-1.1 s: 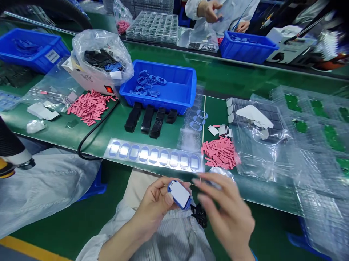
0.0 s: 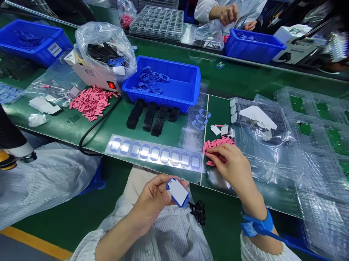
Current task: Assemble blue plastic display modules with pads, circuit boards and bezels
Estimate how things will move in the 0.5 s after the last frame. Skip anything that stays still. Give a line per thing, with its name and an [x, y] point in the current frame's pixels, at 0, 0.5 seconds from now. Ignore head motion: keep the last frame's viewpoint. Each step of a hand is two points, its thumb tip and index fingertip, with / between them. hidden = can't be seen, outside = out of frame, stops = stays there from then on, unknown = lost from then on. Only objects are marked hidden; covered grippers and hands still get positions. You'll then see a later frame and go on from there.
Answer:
right hand: [209, 152]/[208, 153] [222, 158]/[220, 153]

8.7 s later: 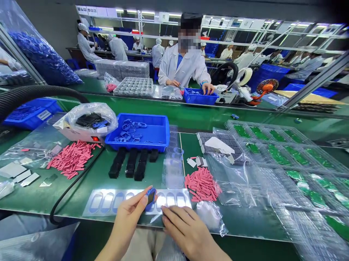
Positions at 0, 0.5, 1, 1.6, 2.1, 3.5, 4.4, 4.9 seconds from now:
blue plastic display housing: [151, 198] [163, 211] [167, 201] [171, 191] [180, 181] outside outside outside
blue oval bezel: hidden hidden [176, 182] hidden hidden outside [27, 260] outside
left hand: [149, 194]/[152, 187] [159, 202]/[166, 198] unknown
right hand: [167, 227]/[161, 218] [195, 188]/[184, 175] [178, 187]/[177, 172] [182, 200]/[175, 187] [185, 187]/[181, 175] outside [33, 247]/[23, 255] outside

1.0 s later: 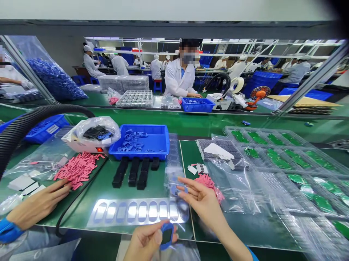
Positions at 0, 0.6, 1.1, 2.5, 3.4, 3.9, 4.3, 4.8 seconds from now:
blue plastic display housing: [169, 208] [173, 198] [181, 187] outside outside outside outside [117, 259]
blue oval bezel: [177, 189] hidden hidden outside outside outside outside [154, 233]
right hand: [180, 193]/[178, 179] [184, 207]/[177, 194] [186, 193]/[182, 182] outside outside outside unknown

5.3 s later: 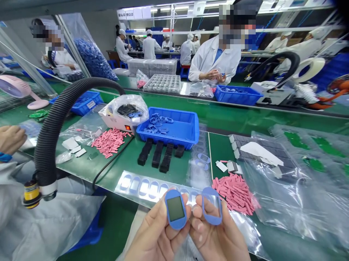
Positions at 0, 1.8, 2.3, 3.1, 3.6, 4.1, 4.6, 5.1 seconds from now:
blue plastic display housing: [176, 209] [180, 207] [184, 211] [187, 208] [192, 228] [198, 236] [201, 229] [205, 245]
white rectangular display panel: hidden hidden hidden hidden hidden hidden [203, 221] [205, 235]
pink rubber pad strip: hidden hidden hidden hidden hidden hidden [196, 229] [196, 248]
blue oval bezel: [212, 206] hidden hidden [188, 215] hidden hidden hidden hidden
left hand: [167, 201]/[172, 189] [171, 202]/[178, 190] [180, 214]/[182, 201] [183, 222]/[188, 201] [183, 232]/[193, 225] [203, 240]/[199, 233] [189, 226]/[199, 227] [188, 239]/[197, 241]

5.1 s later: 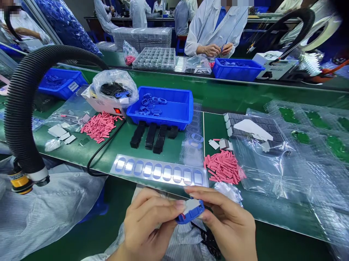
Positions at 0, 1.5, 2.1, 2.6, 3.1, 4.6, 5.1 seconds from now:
blue plastic display housing: [191, 213] [194, 200] [191, 203] [194, 212] [194, 198] hidden hidden
white rectangular display panel: [191, 205] hidden hidden [193, 206] [195, 197] hidden hidden
pink rubber pad strip: [183, 216] hidden hidden hidden [186, 199] hidden hidden
left hand: [176, 209]/[183, 211] [191, 205]/[191, 199] [188, 206]/[188, 201] [185, 214]/[192, 204] [188, 208]/[186, 180] unknown
right hand: [195, 207]/[193, 198] [190, 200]/[199, 193] [193, 204]/[194, 199] [206, 208]/[199, 202] [198, 202]/[196, 189] [304, 133]/[312, 128] unknown

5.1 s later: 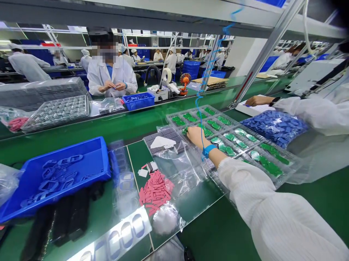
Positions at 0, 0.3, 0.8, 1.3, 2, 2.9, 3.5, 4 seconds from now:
green circuit board: [184, 134] [181, 136] [127, 258] outside outside outside outside outside

